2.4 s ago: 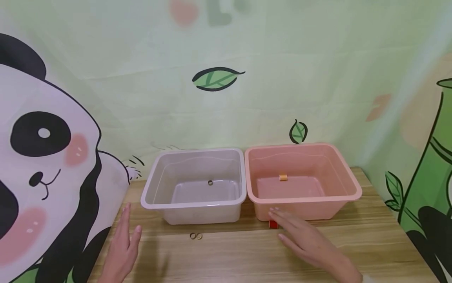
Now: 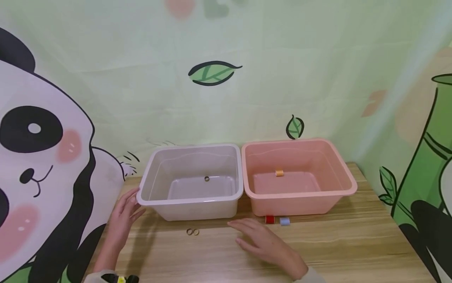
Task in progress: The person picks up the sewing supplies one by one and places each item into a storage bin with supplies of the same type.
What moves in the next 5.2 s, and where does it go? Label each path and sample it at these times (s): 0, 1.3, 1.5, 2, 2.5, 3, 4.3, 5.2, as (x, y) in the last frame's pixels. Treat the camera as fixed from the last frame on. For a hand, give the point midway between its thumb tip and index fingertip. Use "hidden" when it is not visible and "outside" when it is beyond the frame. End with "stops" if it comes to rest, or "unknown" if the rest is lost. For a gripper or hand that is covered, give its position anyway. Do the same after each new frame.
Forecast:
right hand: (229, 224) (224, 224) (221, 224) (211, 223) (206, 222) (204, 222) (198, 223) (195, 224)

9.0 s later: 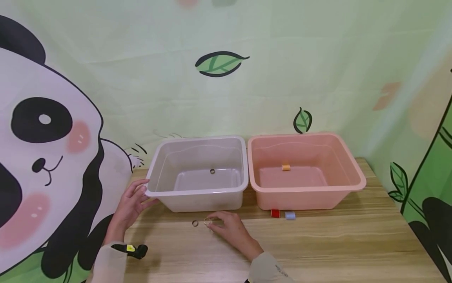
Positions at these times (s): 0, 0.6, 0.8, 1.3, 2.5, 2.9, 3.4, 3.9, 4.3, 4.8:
thin gold thimble ring: (208, 222) (209, 222) (208, 222) (208, 222) (211, 220) (211, 219) (210, 216) (211, 212) (212, 210) (213, 207)
right hand: (206, 215) (207, 216) (207, 216) (208, 215) (210, 213) (209, 213) (209, 210) (211, 207) (211, 206) (212, 203)

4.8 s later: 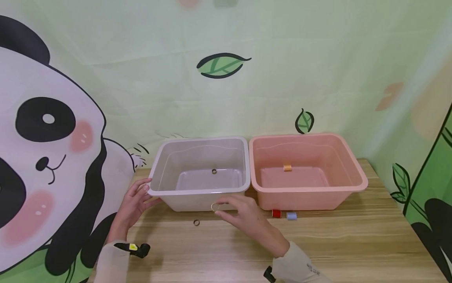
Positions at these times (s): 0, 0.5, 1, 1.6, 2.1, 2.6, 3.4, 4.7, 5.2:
thin gold thimble ring: (215, 207) (217, 202) (220, 197) (221, 192) (223, 187) (224, 184) (225, 178) (225, 166) (225, 160)
right hand: (214, 203) (216, 198) (219, 194) (220, 189) (222, 186) (223, 182) (223, 176) (225, 166) (224, 161)

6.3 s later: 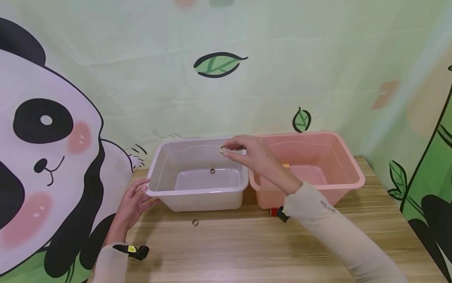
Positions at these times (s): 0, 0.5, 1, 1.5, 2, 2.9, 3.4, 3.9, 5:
thin gold thimble ring: (223, 150) (223, 146) (221, 144) (220, 142) (220, 140) (222, 137) stops
right hand: (222, 151) (221, 146) (218, 144) (218, 144) (218, 142) (220, 139) stops

